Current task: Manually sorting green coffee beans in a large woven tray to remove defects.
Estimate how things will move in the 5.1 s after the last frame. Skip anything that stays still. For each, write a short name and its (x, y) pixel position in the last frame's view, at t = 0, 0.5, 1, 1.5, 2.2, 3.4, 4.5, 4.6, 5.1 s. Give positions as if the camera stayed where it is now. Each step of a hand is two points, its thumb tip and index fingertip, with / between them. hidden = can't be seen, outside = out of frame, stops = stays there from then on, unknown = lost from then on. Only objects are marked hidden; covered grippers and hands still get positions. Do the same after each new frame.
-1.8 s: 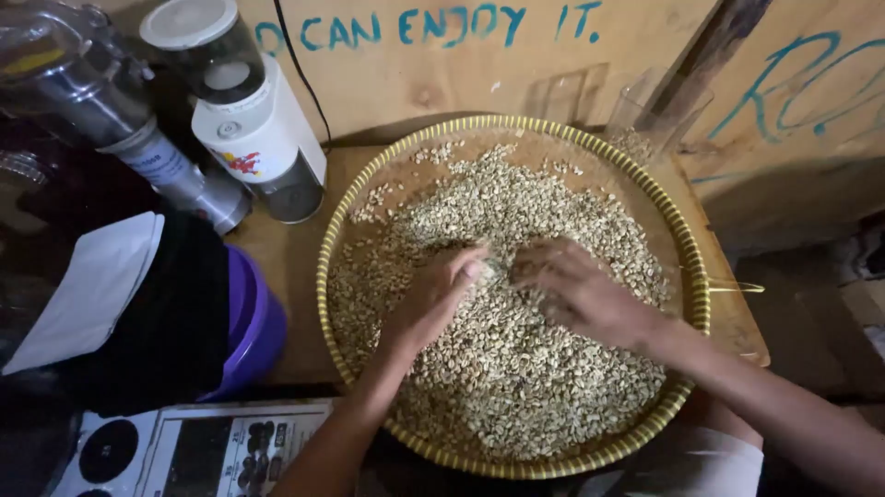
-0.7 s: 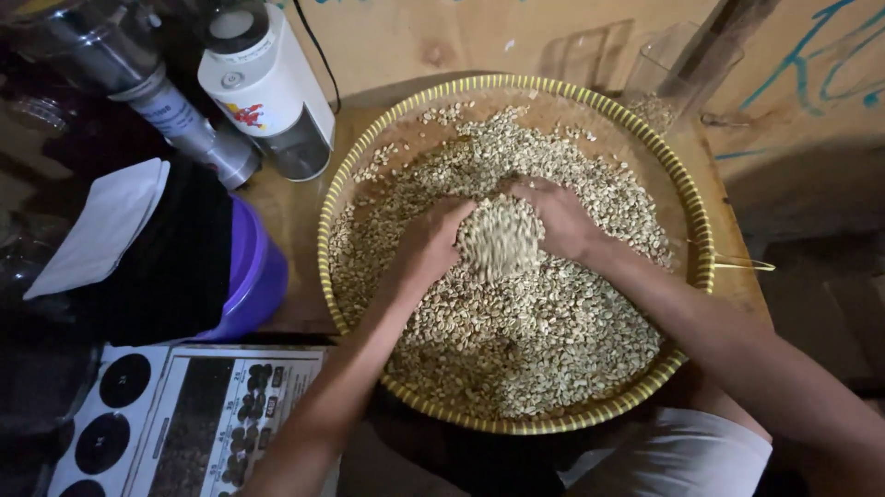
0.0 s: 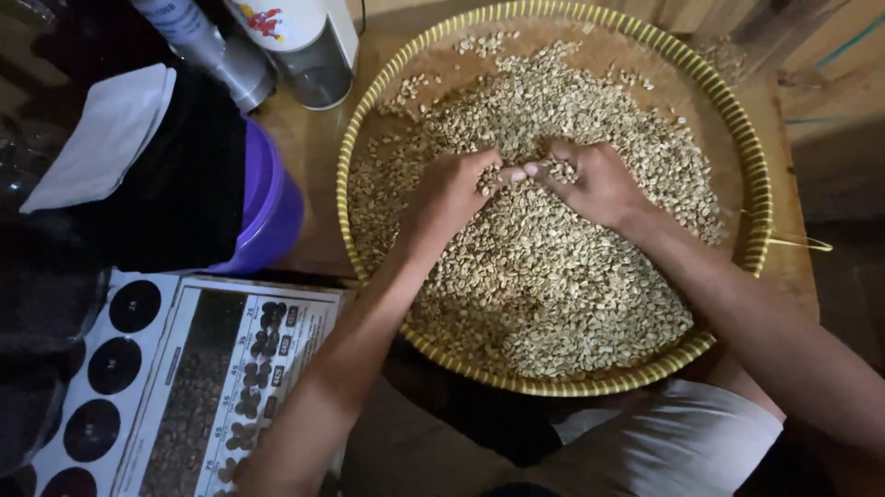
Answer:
left hand: (492, 184)/(499, 166) (499, 177)/(495, 170) (487, 166)/(487, 159) (468, 161)/(484, 158) (493, 164)/(487, 150) (501, 176)/(487, 176) (497, 174)/(477, 175) (498, 179)/(488, 175) (491, 281)/(499, 274)
right hand: (534, 177)/(544, 170) (540, 181)/(546, 172) (539, 163)/(554, 184) (573, 153)/(568, 146) (573, 141)/(599, 179) (561, 151)/(607, 190) (554, 198)/(570, 196) (549, 211)/(555, 198) (539, 186)/(530, 190)

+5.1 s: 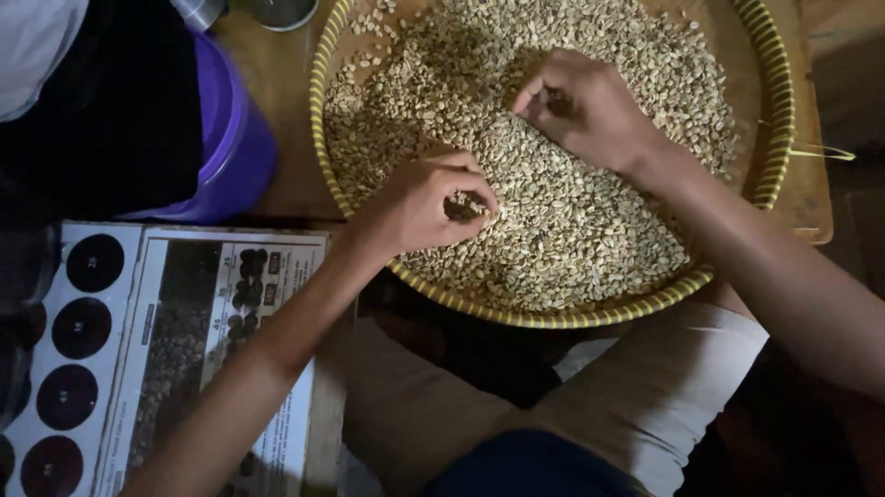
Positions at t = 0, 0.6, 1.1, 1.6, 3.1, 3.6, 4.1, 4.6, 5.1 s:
left hand: (480, 218)/(488, 210) (483, 213)/(488, 207) (494, 162)/(487, 164) (491, 104)/(498, 97) (484, 212)/(493, 203) (496, 172)/(498, 161) (477, 137)/(466, 123) (484, 143)/(463, 122) (480, 204)/(480, 188)
right hand: (535, 102)/(523, 108) (519, 109)/(502, 109) (507, 103)/(502, 99) (506, 90)/(509, 82) (509, 91)/(510, 86) (515, 91)/(502, 80) (502, 129)/(496, 123) (501, 136)/(497, 130) (527, 104)/(503, 100)

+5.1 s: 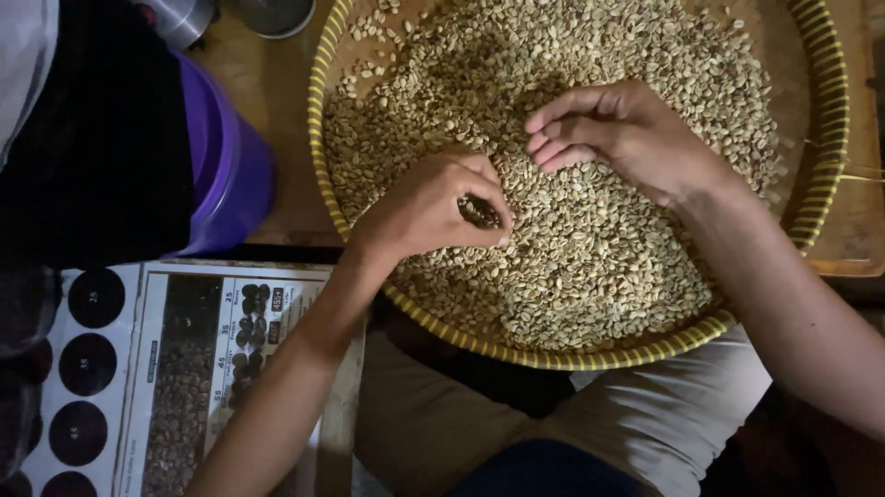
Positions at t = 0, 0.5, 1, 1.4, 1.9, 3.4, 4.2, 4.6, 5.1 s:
left hand: (503, 244)/(503, 227) (491, 261)/(507, 243) (500, 252)/(505, 237) (509, 184)/(506, 166) (498, 157)/(513, 133) (520, 182)/(521, 180) (506, 154)/(501, 142) (497, 136)/(504, 124) (512, 166)/(500, 158)
right hand: (560, 133)/(532, 128) (554, 138)/(530, 133) (553, 135)/(526, 131) (555, 142)/(520, 133) (547, 135)/(511, 139) (582, 84)/(603, 119) (572, 105)/(528, 116) (552, 124)/(518, 130) (582, 86)/(548, 108)

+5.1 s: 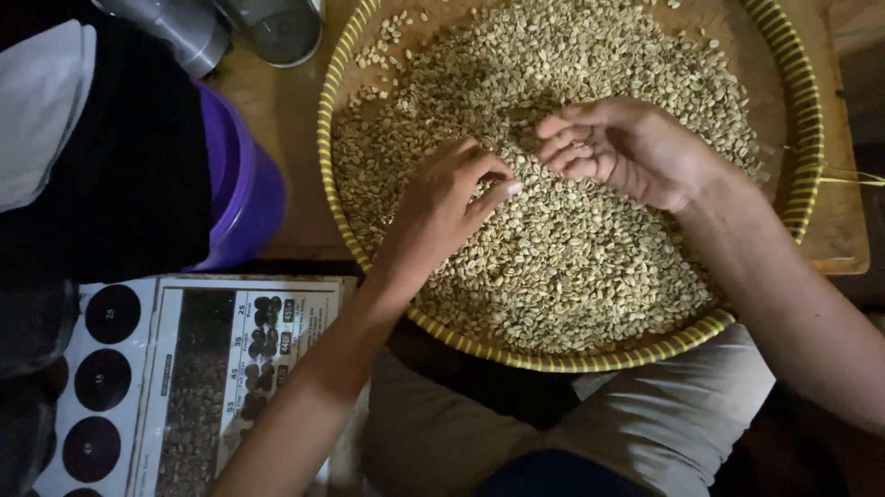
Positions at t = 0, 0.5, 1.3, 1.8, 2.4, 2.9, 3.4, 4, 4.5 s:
left hand: (508, 187)/(497, 179) (505, 184)/(495, 178) (492, 170)/(488, 164) (493, 259)/(489, 214) (476, 182)/(475, 155) (478, 182)/(475, 159) (481, 182)/(467, 164) (460, 164)/(461, 161) (459, 172)/(459, 162)
right hand: (570, 114)/(540, 134) (609, 339)/(596, 350) (535, 117)/(523, 138) (535, 154)/(520, 154) (525, 277)/(493, 266) (527, 268)/(504, 269) (542, 185)/(540, 208) (517, 233)/(485, 227) (527, 232)/(506, 229)

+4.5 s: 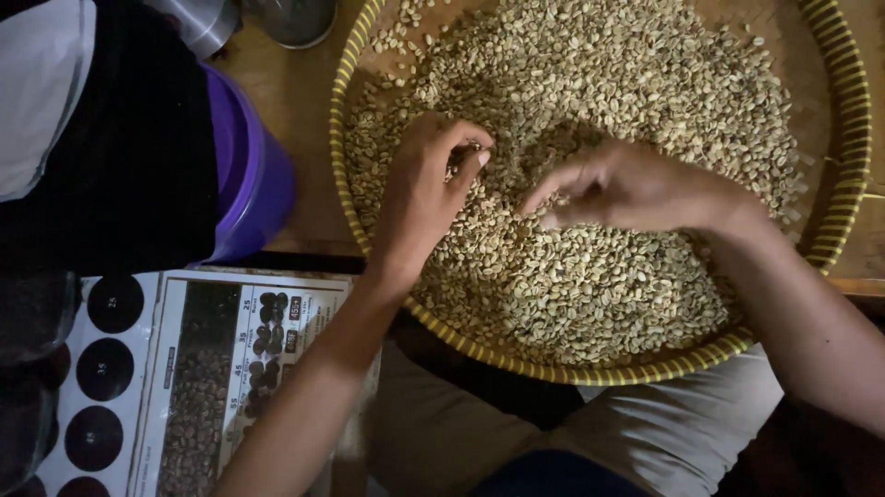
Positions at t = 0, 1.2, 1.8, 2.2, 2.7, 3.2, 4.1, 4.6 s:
left hand: (480, 156)/(481, 145) (488, 162)/(489, 149) (493, 159)/(489, 149) (508, 187)/(500, 155) (493, 178)/(494, 157) (493, 175)/(491, 159) stops
right hand: (551, 224)/(529, 220) (532, 219)/(511, 204) (572, 142)/(560, 128) (551, 202)/(536, 197) (545, 210)/(524, 187) (552, 199)/(528, 188) (542, 214)/(528, 193) (555, 190)/(538, 189)

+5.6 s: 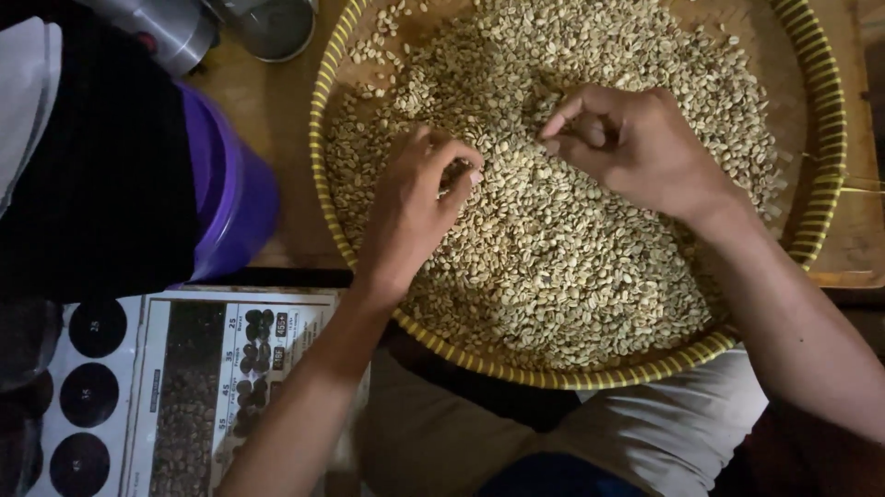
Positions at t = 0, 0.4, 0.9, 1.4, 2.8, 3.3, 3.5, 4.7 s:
left hand: (470, 174)/(473, 161) (440, 155)/(455, 138) (444, 154)/(452, 133) (445, 153)/(454, 139) (502, 280)/(467, 136) (480, 94)/(504, 41) (482, 100)/(498, 53) (469, 134)/(459, 114)
right hand: (556, 141)/(547, 137) (559, 142)/(545, 138) (509, 221)/(493, 213) (570, 132)/(556, 123) (573, 137)/(560, 130) (589, 123)/(583, 112) (589, 121)/(587, 115) (491, 179)/(486, 179)

